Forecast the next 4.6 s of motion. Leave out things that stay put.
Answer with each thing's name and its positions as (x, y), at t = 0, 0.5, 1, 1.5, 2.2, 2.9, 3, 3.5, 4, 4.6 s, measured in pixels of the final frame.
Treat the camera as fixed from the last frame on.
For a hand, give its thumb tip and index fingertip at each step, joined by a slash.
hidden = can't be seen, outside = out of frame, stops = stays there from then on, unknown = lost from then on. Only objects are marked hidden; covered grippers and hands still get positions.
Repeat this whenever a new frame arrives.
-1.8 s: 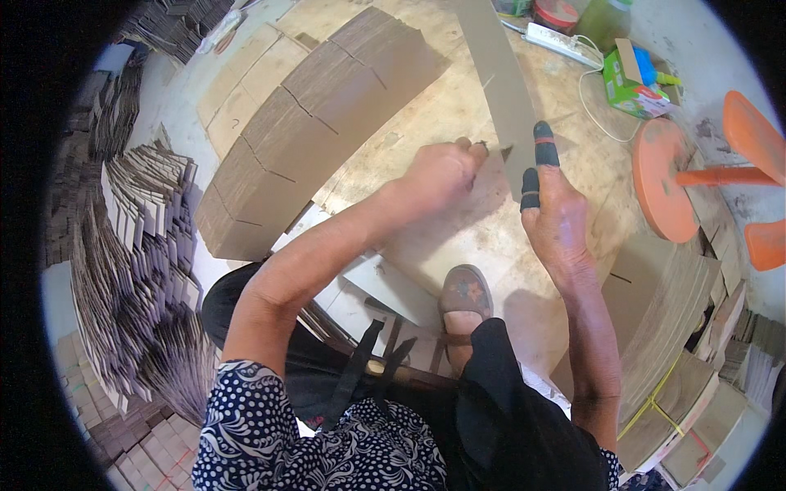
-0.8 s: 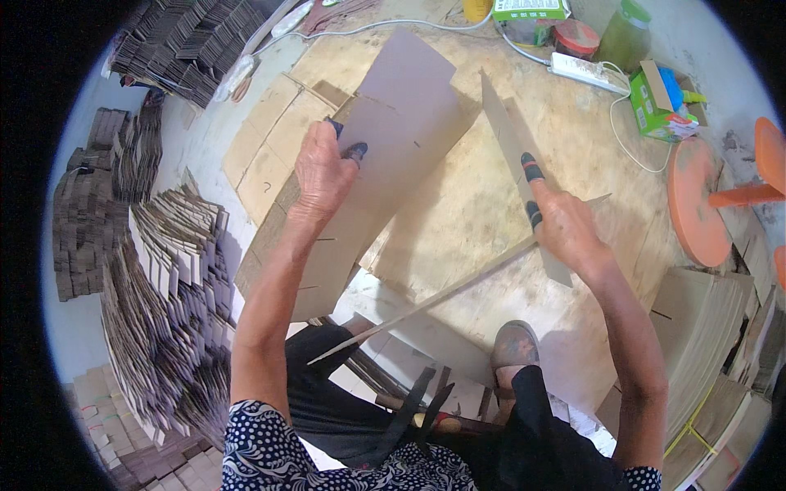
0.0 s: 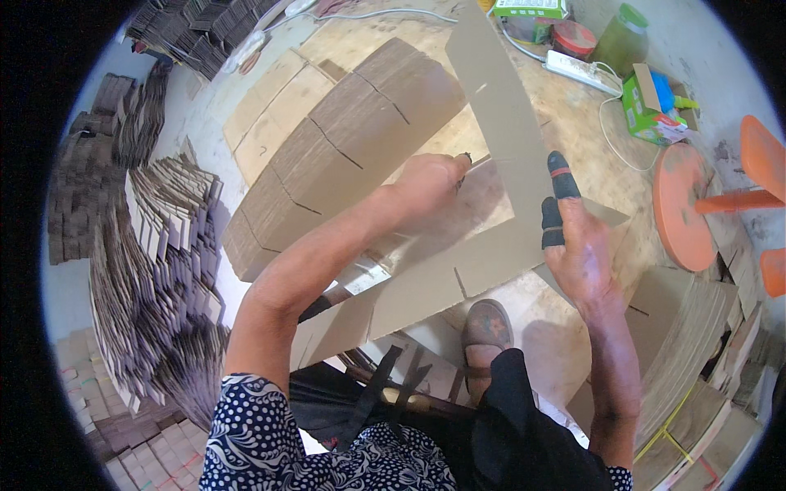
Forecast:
short slotted cardboard strip: (512, 135) (516, 147) (504, 171) (516, 173) (530, 169) (614, 147) (608, 170) stops
long slotted cardboard strip: (436, 282) (449, 255) (430, 270) (453, 282) (476, 295) (526, 267) (536, 264) (533, 281) (525, 298) (483, 326)
long slotted cardboard strip: (411, 215) (444, 228) (427, 236) (444, 245) (459, 252) (493, 223) (500, 223) stops
long slotted cardboard strip: hidden hidden (351, 149) (407, 202) (423, 175) (453, 152) (457, 157) stops
short slotted cardboard strip: hidden hidden hidden hidden hidden hidden hidden (648, 320) (646, 278) (491, 238)
left hand: (452, 183)/(457, 174) (488, 199)/(486, 182) (345, 131)/(327, 119) (400, 202)/(403, 192) (463, 157)/(463, 153) (402, 342)/(402, 310) (403, 344)/(401, 312) (426, 333)/(434, 322) (442, 341)/(447, 332) (446, 335)/(449, 326)
right hand: (553, 231)/(556, 168) (541, 217)/(539, 164) (533, 220)/(526, 173) (556, 228)/(553, 166) (556, 240)/(546, 200) (638, 178)/(633, 162) (651, 233)/(650, 208) (629, 377)/(657, 368) (646, 369)/(663, 342) (557, 314)/(545, 267)

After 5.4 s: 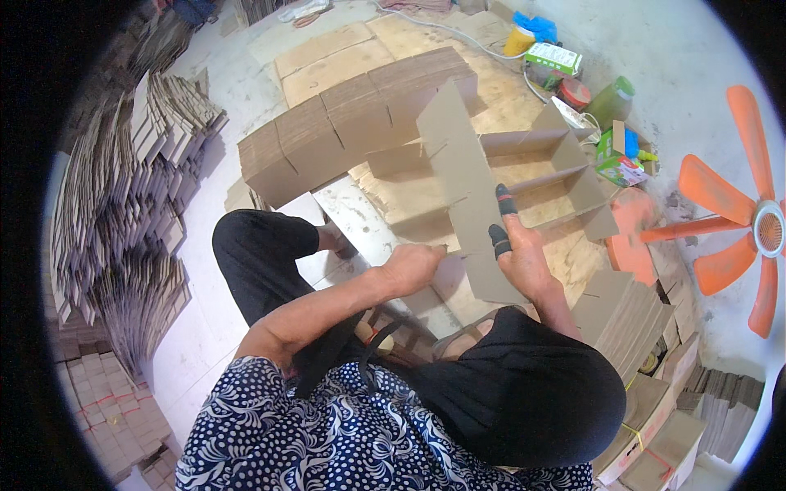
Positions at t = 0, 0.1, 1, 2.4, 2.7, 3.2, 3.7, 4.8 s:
long slotted cardboard strip: (454, 263) (455, 266) (534, 232) (537, 247) (507, 260) (478, 269) (478, 266) (508, 260)
long slotted cardboard strip: (411, 157) (411, 157) (493, 154) (416, 188) stops
short slotted cardboard strip: (469, 190) (465, 192) (448, 182) (408, 220) stops
short slotted cardboard strip: hidden hidden (599, 307) (593, 327) (648, 306) (504, 190) (493, 185) (442, 209)
left hand: (429, 266)/(434, 258) (430, 275)/(436, 265) (408, 169)/(408, 166) (488, 259)/(486, 247) (445, 271)/(447, 264) (443, 272)/(444, 265) (445, 274)/(446, 266) (449, 269)/(450, 251)
right hand: (504, 247)/(499, 212) (499, 250)/(493, 222) (476, 252)/(474, 234) (586, 357)/(604, 346) (629, 346)/(641, 340) (553, 219)/(549, 191) (539, 208)/(529, 185) (581, 342)/(601, 331)

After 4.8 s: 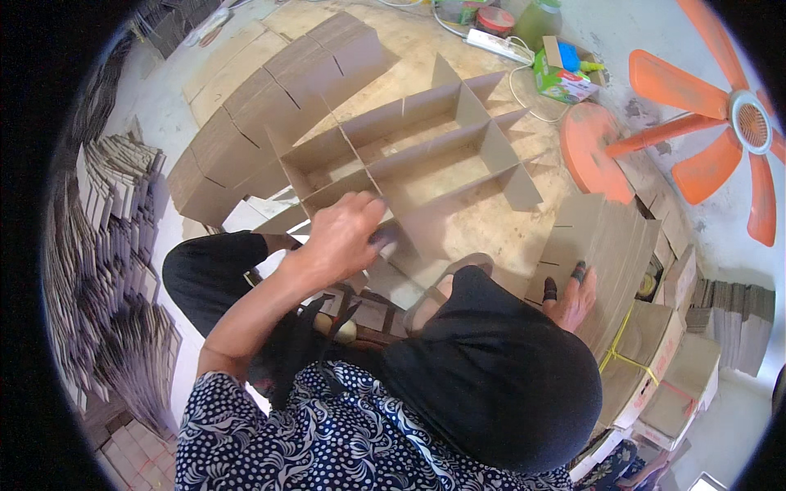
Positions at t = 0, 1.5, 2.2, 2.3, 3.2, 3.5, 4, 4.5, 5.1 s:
long slotted cardboard strip: (436, 211) (443, 203) (413, 215) (416, 217) hidden hidden hidden hidden hidden
long slotted cardboard strip: (405, 166) (405, 166) (382, 171) (379, 181) hidden hidden hidden hidden hidden
short slotted cardboard strip: (368, 178) (368, 178) (358, 165) (354, 169) hidden hidden hidden hidden hidden
short slotted cardboard strip: (575, 252) (441, 120) (418, 128) (421, 135) hidden hidden hidden hidden hidden
assembled cardboard divider grid: hidden hidden (394, 166) (393, 170) (116, 186) (171, 272) hidden hidden hidden
short slotted cardboard strip: hidden hidden hidden hidden hidden hidden (438, 44) (376, 17) (367, 29)
long slotted cardboard strip: hidden hidden hidden hidden hidden hidden (269, 111) (287, 104) (286, 133)
left hand: (375, 238)/(371, 218) (417, 218)/(418, 211) (341, 292)/(348, 268) (331, 288)/(340, 261) (123, 234)/(112, 233) (179, 313)/(172, 309) (251, 122)/(246, 108) (299, 87)/(292, 78) (315, 88)/(323, 83)
right hand: (557, 280)/(577, 263) (495, 145)/(477, 122) (437, 140)/(433, 130) (414, 155)/(409, 145) (584, 294)/(599, 289) (601, 293)/(615, 288) (486, 114)/(500, 73) (403, 70)/(408, 20) (396, 84)/(393, 31)

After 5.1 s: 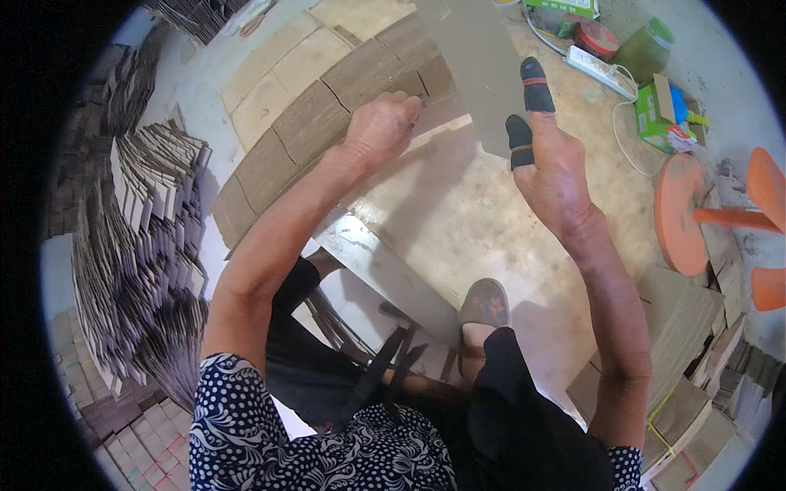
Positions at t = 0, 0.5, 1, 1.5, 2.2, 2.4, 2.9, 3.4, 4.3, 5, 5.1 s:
short slotted cardboard strip: (485, 61) (541, 100) (536, 121) (494, 93) (543, 157) (541, 159) (547, 151) (546, 155) (632, 170) stops
long slotted cardboard strip: (362, 178) (452, 201) (444, 218) (415, 240) (441, 256) (443, 256) (456, 267) (467, 275) (544, 262) (544, 287) (535, 289)
long slotted cardboard strip: hidden hidden (371, 117) (387, 173) (455, 221) (446, 222) (449, 235) (462, 244) (517, 215) stops
long slotted cardboard strip: hidden hidden hidden hidden hidden (359, 121) (404, 179) (428, 159) (485, 135) stops
short slotted cardboard strip: hidden hidden hidden hidden hidden hidden hidden hidden (638, 330) (688, 337) (665, 309)
left hand: (398, 119)/(409, 113) (506, 182)/(514, 166) (374, 103)/(363, 83) (420, 139)/(421, 132) (474, 132)/(470, 114) (361, 99)/(351, 83) (413, 177)/(414, 166) (480, 142)/(479, 135) (429, 312)/(432, 291) (443, 311)/(449, 303) (445, 314)/(450, 305)
right hand: (521, 152)/(527, 77) (560, 190)/(566, 142) (560, 162)/(557, 134) (542, 185)/(538, 121) (564, 204)/(562, 161) (553, 202)/(553, 155) (567, 209)/(565, 159) (571, 216)/(566, 173) (658, 312)/(669, 290) (649, 386)/(671, 376) (644, 367)/(672, 355)

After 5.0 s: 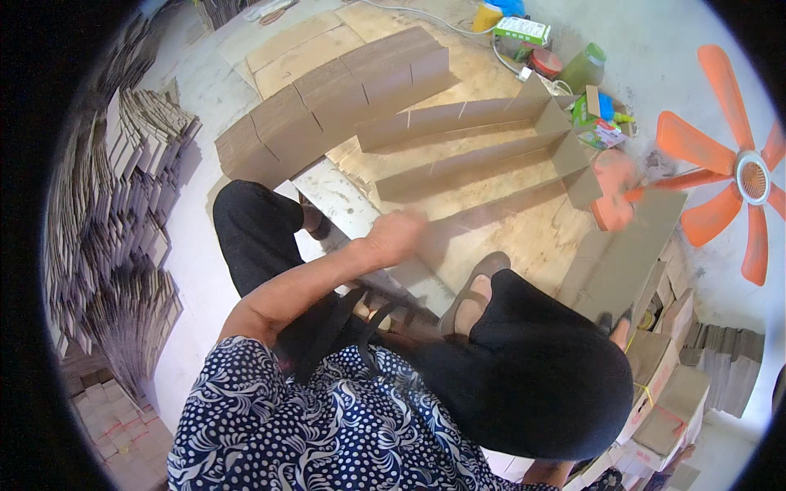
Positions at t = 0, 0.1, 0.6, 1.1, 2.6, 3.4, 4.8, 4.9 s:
long slotted cardboard strip: (491, 215) (484, 216) (450, 229) (448, 224) (507, 197) (501, 209) (458, 235) (458, 233)
long slotted cardboard strip: (448, 119) (448, 119) (448, 119) (448, 119) (451, 123) (384, 157) stops
short slotted cardboard strip: (626, 258) (596, 223) (473, 147) (456, 147) (427, 144) (380, 183) stops
short slotted cardboard strip: hidden hidden hidden hidden (589, 261) (595, 279) (464, 142) (462, 144)
left hand: (407, 236)/(411, 230) (408, 237)/(413, 231) (425, 232)/(428, 224) (430, 227)/(430, 219) (382, 146)/(383, 142) (449, 227)/(450, 219) (426, 243)/(429, 233) (427, 244)/(429, 234)
right hand: (603, 318)/(621, 303) (592, 287)/(614, 269) (517, 199)/(519, 162) (496, 231)/(493, 186) (474, 226)/(467, 209) (598, 323)/(604, 321) (513, 176)/(498, 145) (514, 178)/(498, 148)

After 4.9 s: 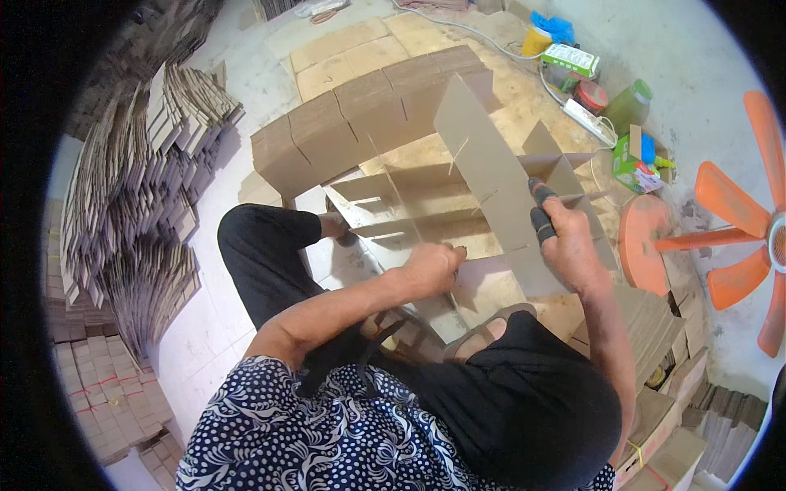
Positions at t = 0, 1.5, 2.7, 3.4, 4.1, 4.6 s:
short slotted cardboard strip: (559, 172) (559, 172) (559, 172) (574, 206) hidden hidden
long slotted cardboard strip: (481, 268) (508, 263) (504, 264) (490, 260) hidden hidden
long slotted cardboard strip: (442, 223) (442, 223) (442, 223) (461, 216) hidden hidden
long slotted cardboard strip: (418, 179) (418, 179) (418, 179) (460, 178) hidden hidden
short slotted cardboard strip: (408, 215) (408, 215) (408, 215) (432, 209) hidden hidden
short slotted cardboard strip: (495, 182) (441, 211) (441, 211) (454, 210) hidden hidden
short slotted cardboard strip: hidden (628, 273) (519, 195) (500, 196) hidden hidden
assembled cardboard divider grid: hidden hidden hidden (480, 211) (494, 175) (194, 163)
left hand: (449, 273)/(453, 264) (469, 264)/(474, 257) (478, 271)/(481, 264) (394, 306)/(410, 284) (416, 178)/(417, 168) (195, 238)/(187, 227)
right hand: (545, 221)/(532, 189) (623, 319)/(648, 305) (562, 231)/(548, 199) (509, 204)/(509, 198) (571, 393)/(594, 385) (596, 372)/(612, 366)

